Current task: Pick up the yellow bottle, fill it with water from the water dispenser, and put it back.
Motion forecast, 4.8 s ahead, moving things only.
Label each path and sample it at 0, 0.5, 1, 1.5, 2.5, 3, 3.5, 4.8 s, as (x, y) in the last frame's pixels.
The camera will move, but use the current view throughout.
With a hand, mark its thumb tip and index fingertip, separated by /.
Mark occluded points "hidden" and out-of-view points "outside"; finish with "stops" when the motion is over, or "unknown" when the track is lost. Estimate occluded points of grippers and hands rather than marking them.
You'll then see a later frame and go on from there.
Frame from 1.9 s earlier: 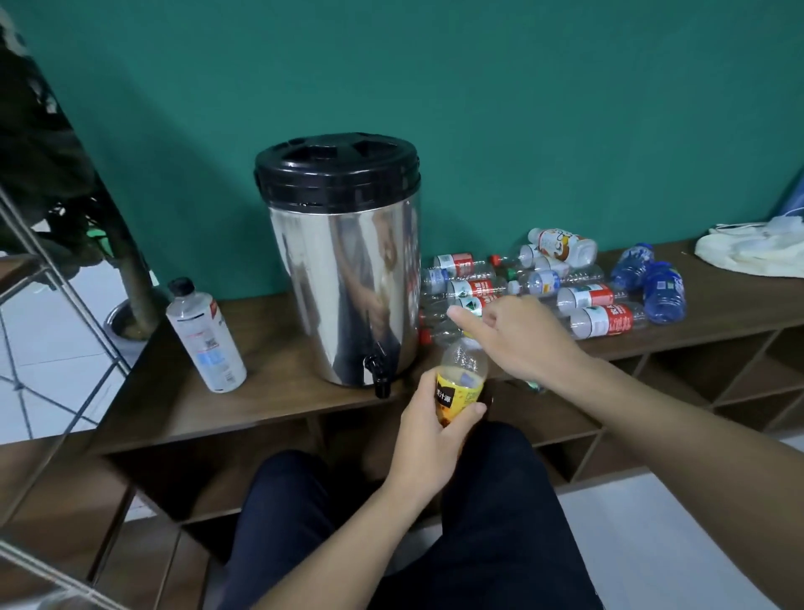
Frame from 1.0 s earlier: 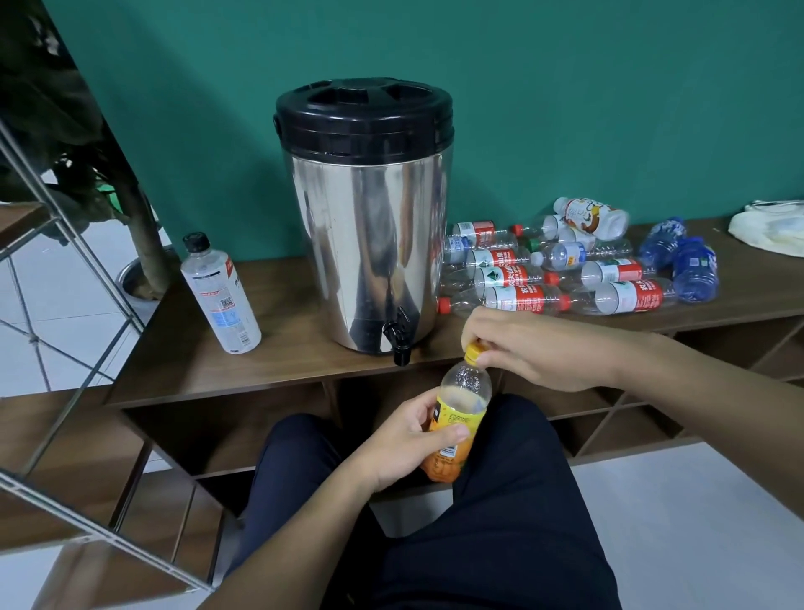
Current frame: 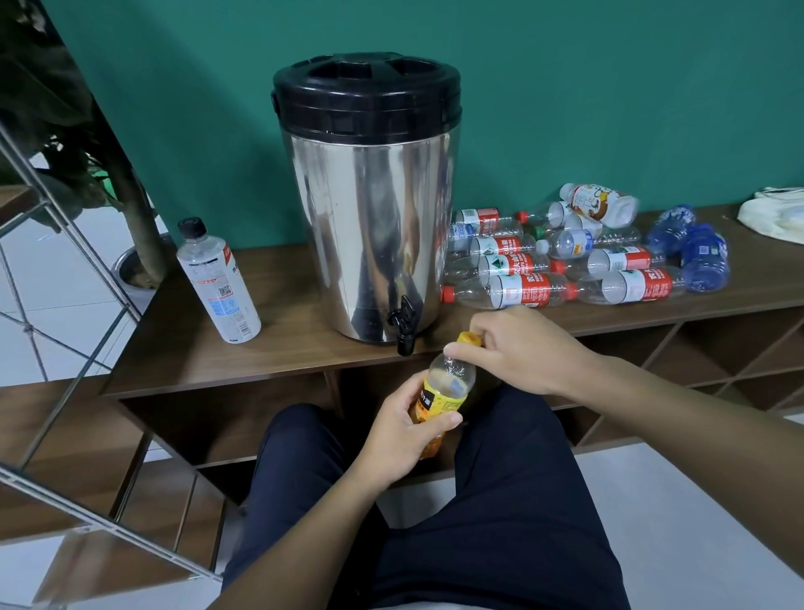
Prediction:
yellow-label juice bottle: (441, 395) (431, 392) (418, 412) (399, 410) (402, 401) (403, 404) stops
yellow bottle cap: (469, 340) (453, 340) stops
black dispenser tap lever: (407, 313) (407, 313) (407, 313) (407, 313) (430, 320) stops
left hand: (459, 413)/(450, 374) (446, 411)/(438, 374) (435, 443)/(422, 411) (420, 433)/(408, 407) (421, 432)/(407, 401) (421, 440)/(410, 406) (420, 450)/(412, 409) (421, 448)/(414, 409)
right hand: (449, 348)/(488, 352) (454, 346)/(441, 336) (448, 338)/(457, 330) (424, 293)/(424, 300) (442, 312)/(427, 334) (415, 406)/(412, 388) (418, 428)/(411, 410) (416, 434)/(412, 407)

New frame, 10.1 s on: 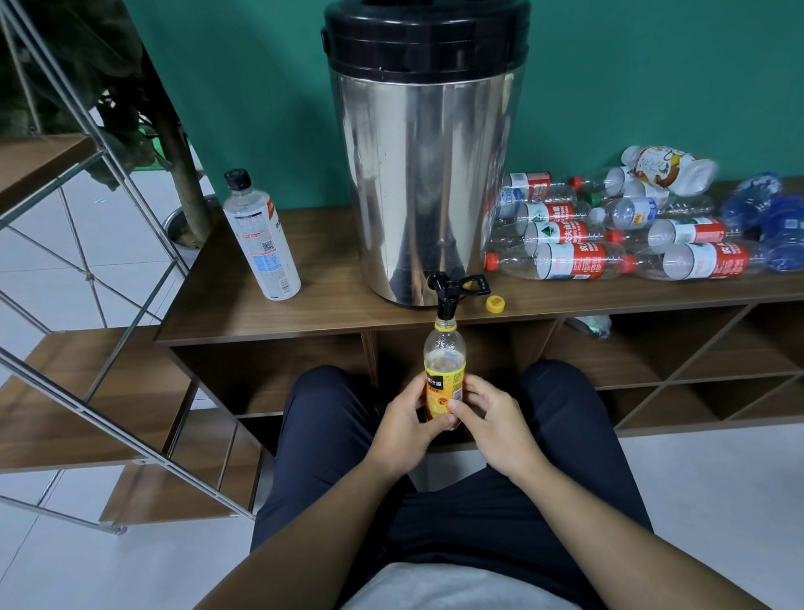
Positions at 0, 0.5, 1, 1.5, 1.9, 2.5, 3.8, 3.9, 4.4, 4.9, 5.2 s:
black dispenser tap lever: (475, 285) (475, 285) (475, 285) (475, 285) (475, 285) (475, 285) (462, 285) (462, 285) (463, 281) (467, 277) (465, 270)
right hand: (452, 403)/(449, 374) (452, 403)/(448, 376) (451, 403)/(447, 374) (452, 402)/(447, 376) (451, 403)/(447, 375) (451, 403)/(447, 375) (463, 279)/(454, 286) (460, 274)/(452, 284) (459, 268)/(450, 285) (463, 266)/(455, 285) (459, 260)/(455, 277)

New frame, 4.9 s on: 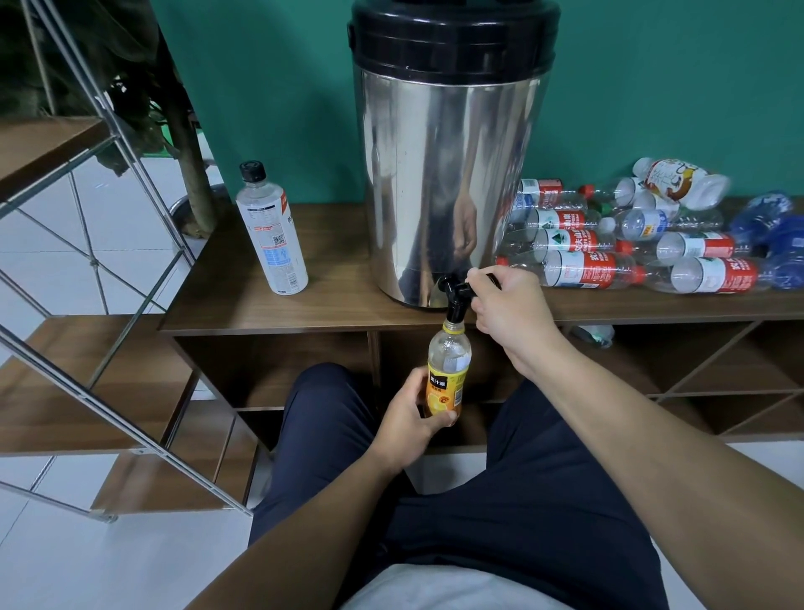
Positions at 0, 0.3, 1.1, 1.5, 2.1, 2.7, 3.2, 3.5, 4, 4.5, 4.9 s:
yellow-label juice bottle: (447, 372) (447, 374) (447, 376) (451, 379) (467, 386) (437, 362) (377, 332) (354, 313) (325, 286) (321, 265) (314, 259)
yellow bottle cap: hidden hidden (503, 308) (496, 309) (487, 339) (447, 303) (383, 270) (334, 243) (297, 220) (287, 194) (282, 189)
black dispenser tap lever: (479, 280) (478, 273) (461, 277) stops
left hand: (457, 414)/(444, 372) (456, 414)/(445, 371) (456, 417)/(444, 377) (458, 422)/(449, 381) (466, 428)/(461, 381) (438, 409)/(430, 353) (389, 381)/(374, 327) (372, 361)/(352, 310) (346, 328)/(326, 282) (339, 306)/(316, 266) (331, 297)/(308, 261)
right hand: (475, 270)/(467, 288) (472, 264)/(467, 281) (501, 313)/(508, 293) (494, 317)/(497, 312) (495, 344)/(473, 330) (439, 314)/(459, 306) (394, 280)/(350, 255) (332, 253)/(374, 248) (315, 228)/(307, 222) (281, 209)/(317, 202) (282, 197)/(316, 196)

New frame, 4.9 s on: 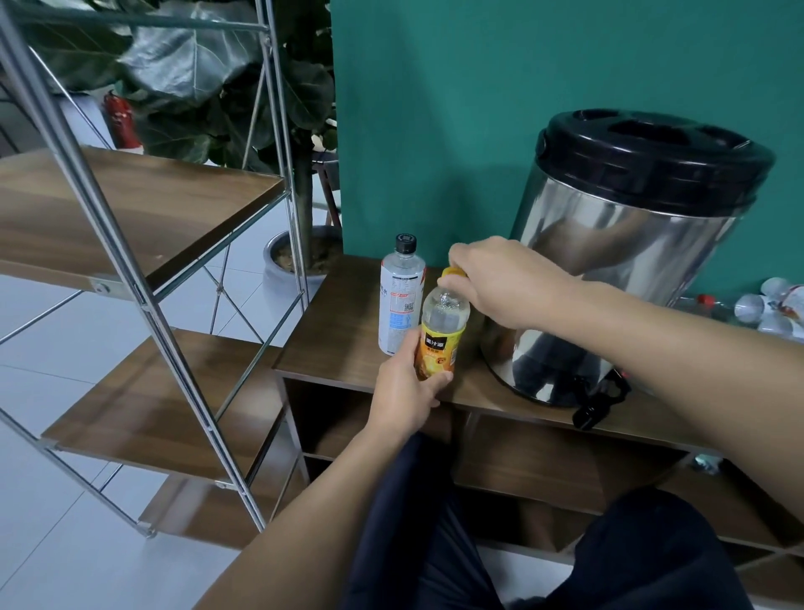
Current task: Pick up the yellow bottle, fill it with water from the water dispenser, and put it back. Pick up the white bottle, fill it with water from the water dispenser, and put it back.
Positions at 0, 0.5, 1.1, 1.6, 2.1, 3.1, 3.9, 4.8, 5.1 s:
yellow-label juice bottle: (441, 332) (434, 327) (422, 306) (396, 260) (388, 232) stops
yellow bottle cap: (452, 273) (444, 276) (428, 256) (400, 214) (391, 189) stops
white-label bottle with black cap: (401, 296) (401, 296) (388, 286) (362, 250) (358, 222) stops
white cartoon-label bottle: (790, 298) (790, 298) (790, 298) (790, 298) (790, 298) (790, 298) (790, 298) (789, 317) (795, 315)
white bottle cap: (774, 288) (774, 288) (774, 288) (774, 288) (774, 288) (774, 288) (774, 288) (781, 284) (793, 261)
left hand: (446, 372)/(430, 331) (444, 375)/(425, 336) (400, 332)/(377, 287) (369, 287)/(349, 259) (363, 255)/(346, 234) (400, 283)/(410, 283) (803, 381)/outside outside outside
right hand: (440, 276)/(471, 280) (410, 325)/(453, 307) (403, 325)/(427, 311) (384, 278)/(399, 268) (378, 247)/(393, 246) (425, 278)/(415, 280) outside outside outside

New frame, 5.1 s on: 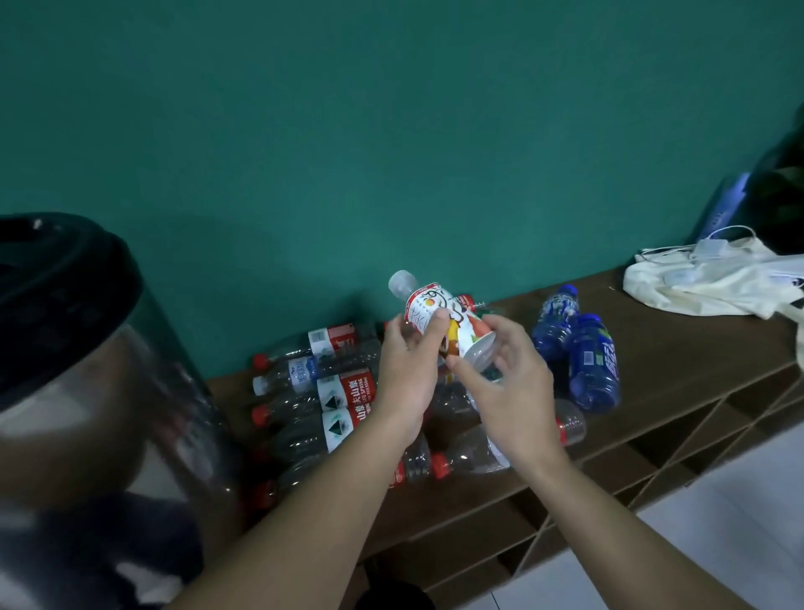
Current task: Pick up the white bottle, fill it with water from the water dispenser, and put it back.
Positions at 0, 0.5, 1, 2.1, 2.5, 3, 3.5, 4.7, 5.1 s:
black dispenser tap lever: outside outside outside outside outside outside outside (186, 605) (186, 605)
white cartoon-label bottle: (445, 322) (301, 607) outside outside outside outside outside outside outside
white bottle cap: (402, 283) (318, 452) hidden (231, 607) (253, 578) hidden hidden outside outside
left hand: (442, 305)/(427, 306) (360, 546)/(313, 455) outside outside outside outside outside outside outside
right hand: (449, 361)/(480, 319) (282, 499)/(314, 419) outside outside/(241, 591) (247, 597)/(266, 549) outside outside outside outside

